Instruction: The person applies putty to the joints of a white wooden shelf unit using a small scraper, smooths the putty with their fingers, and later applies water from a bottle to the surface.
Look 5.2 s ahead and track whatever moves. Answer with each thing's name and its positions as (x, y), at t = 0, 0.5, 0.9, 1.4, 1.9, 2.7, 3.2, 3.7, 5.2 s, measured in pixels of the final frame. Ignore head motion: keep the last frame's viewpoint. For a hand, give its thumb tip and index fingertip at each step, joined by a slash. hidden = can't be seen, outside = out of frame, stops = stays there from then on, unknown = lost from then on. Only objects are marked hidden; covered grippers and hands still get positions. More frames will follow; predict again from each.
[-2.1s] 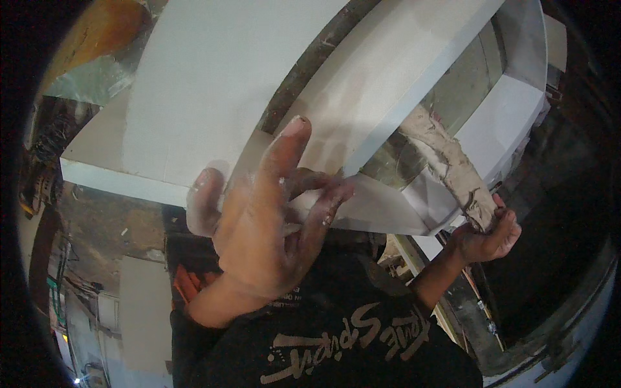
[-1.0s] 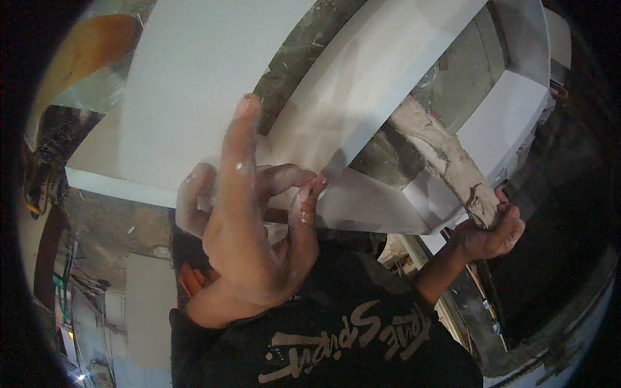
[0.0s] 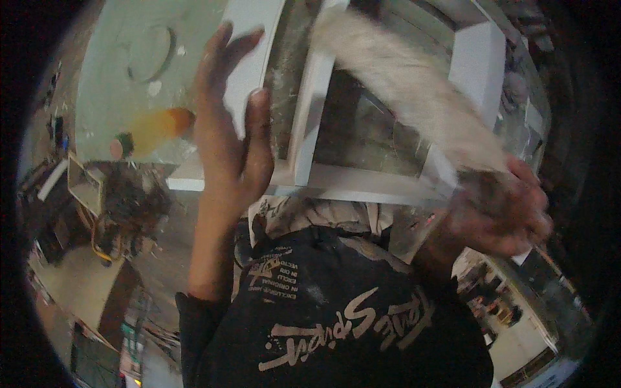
cloth-wrapped stick: (417, 97) (378, 211) (382, 184) (395, 109) (401, 9) outside outside (381, 22) (431, 226)
left hand: (264, 87)/(230, 31) (345, 120)/(310, 91) (337, 101)/(321, 79) (355, 42)/(328, 16) outside outside outside outside (311, 149)/(334, 138)
right hand: (505, 180)/(511, 195) (371, 237)/(396, 244) (412, 203)/(416, 200) (433, 118)/(438, 117) outside/(446, 5) unknown

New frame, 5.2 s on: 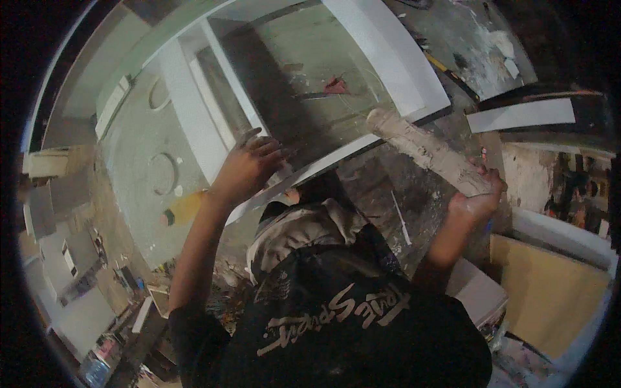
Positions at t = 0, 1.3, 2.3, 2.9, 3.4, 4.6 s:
cloth-wrapped stick: (429, 153) (318, 43) stops
thin metal scraper blade: (310, 96) (316, 94) (261, 80) (238, 52) (236, 77) (193, 31)
left hand: (279, 169)/(288, 152) (277, 168)/(264, 162) (245, 105)/(233, 106) (247, 90)/(227, 89) (275, 165)/(260, 159) (193, 47)/(192, 51)
right hand: (493, 172)/(489, 170) (323, 94)/(317, 79) (281, 81)/(278, 74) (261, 51)/(259, 45) (265, 70)/(266, 61) (203, 25)/(206, 14)

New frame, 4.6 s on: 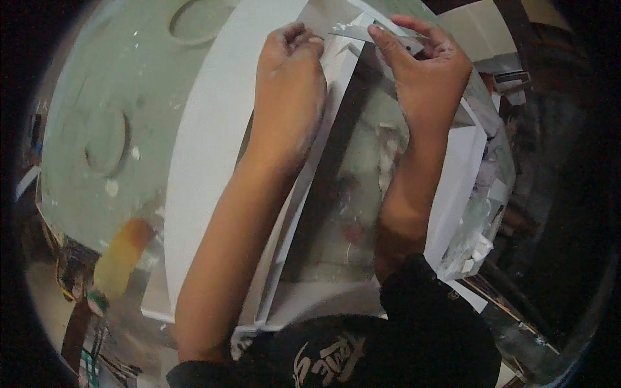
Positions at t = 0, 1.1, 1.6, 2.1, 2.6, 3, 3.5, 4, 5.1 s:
thin metal scraper blade: (367, 35) (365, 49) (371, 52) (366, 46) (388, 15) (400, 20) (407, 24) (399, 23) (397, 25)
left hand: (324, 46)/(308, 33) (343, 58)/(338, 52) (344, 69)/(342, 60) (349, 73)/(337, 46) (347, 77)/(314, 14) (351, 59)/(318, 20) (343, 61)/(333, 18) (369, 52)/(357, 1) (357, 48)/outside
right hand: (373, 34)/(392, 27) (382, 73)/(380, 48) (385, 76)/(385, 51) (382, 58)/(384, 40) (423, 34)/(427, 32) (425, 33)/(428, 36) (423, 21)/(427, 28) (415, 28)/(425, 33) (410, 31)/(423, 32)

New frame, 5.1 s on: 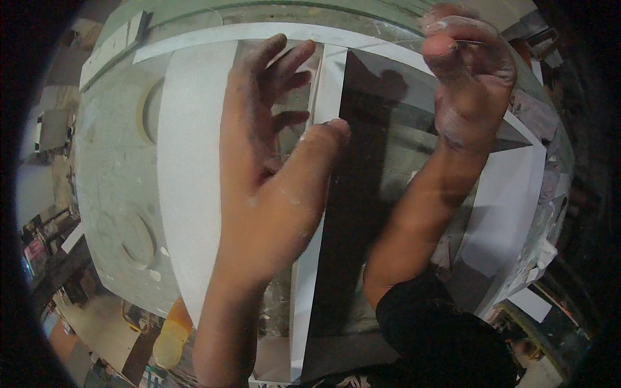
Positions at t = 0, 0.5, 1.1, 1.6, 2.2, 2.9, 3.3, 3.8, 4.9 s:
thin metal scraper blade: (393, 43) (346, 78) (330, 73) (330, 71) (337, 61) (333, 60) (333, 56) (327, 51) (331, 48)
left hand: (331, 125)/(289, 36) (358, 157)/(289, 68) (357, 159)/(282, 52) (393, 179)/(283, 52) (411, 180)/(274, 39) (400, 183)/(289, 27) (330, 95)/(276, 42) (328, 91)/(272, 45) (256, 56)/(284, 40)
right hand: (416, 48)/(439, 40) (343, 102)/(368, 62) (311, 64)/(342, 39) (311, 52)/(342, 35) (330, 38)/(351, 26) (333, 27)/(349, 22) (324, 27)/(348, 22) (319, 11)/(348, 17) (317, 11)/(350, 14)

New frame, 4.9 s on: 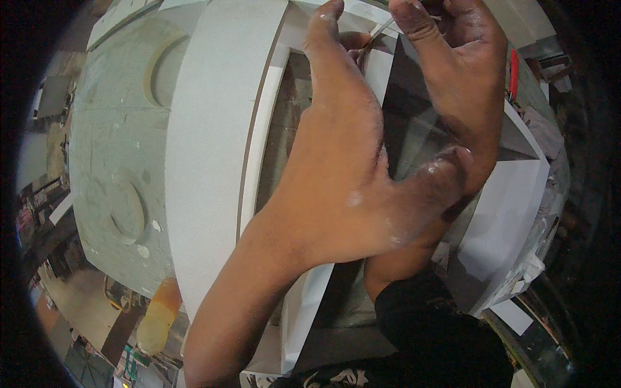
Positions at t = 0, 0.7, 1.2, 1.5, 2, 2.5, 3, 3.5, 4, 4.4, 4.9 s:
thin metal scraper blade: (383, 27) (387, 27) (382, 27) (380, 22) (366, 35) (401, 11) (385, 31) (372, 86) (369, 158) (360, 216) (343, 260)
left hand: (295, 22)/(319, 16) (308, 27)/(331, 17) (363, 26)/(361, 16) (377, 37)/(368, 16) (344, 88)/(333, 37) (398, 96)/(379, 33) (407, 167)/(339, 50) (356, 277)/(300, 183) (237, 358)/(219, 350) (236, 360)/(222, 348) (232, 356)/(219, 351)
right hand: outside/(406, 1) outside outside/(409, 2) outside outside/(393, 8) (370, 15)/(393, 22) (367, 52)/(387, 48) (345, 95)/(373, 94) (343, 164)/(371, 163) (334, 219)/(357, 219) (319, 260)/(342, 259)

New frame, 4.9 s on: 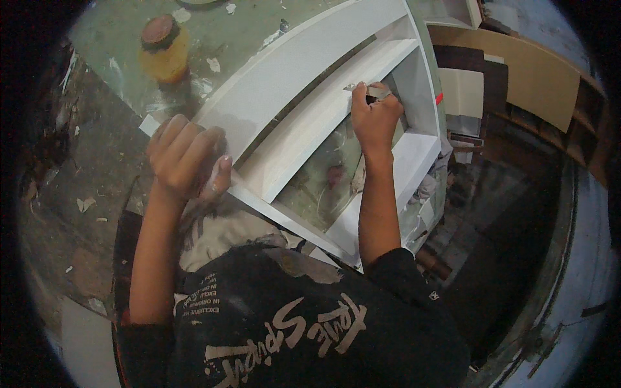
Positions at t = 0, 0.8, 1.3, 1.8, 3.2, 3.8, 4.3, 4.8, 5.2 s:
thin metal scraper blade: (372, 91) (354, 111) (341, 125) (329, 138) (306, 169) (306, 172) (299, 172) (314, 185) (308, 194)
left hand: (220, 150)/(216, 131) (217, 144)/(218, 129) (222, 143)/(218, 131) (221, 142)/(219, 130) (222, 143)/(219, 131) (251, 206)/(250, 144) (273, 192)/(270, 142) (269, 194)/(272, 149) (273, 202)/(273, 157)
right hand: (362, 85)/(361, 97) (343, 104)/(340, 117) (330, 117)/(327, 130) (317, 132)/(315, 145) (293, 159)/(296, 167) (298, 161)/(294, 177) (298, 164)/(300, 183) (300, 172)/(301, 176) (290, 187)/(294, 193)

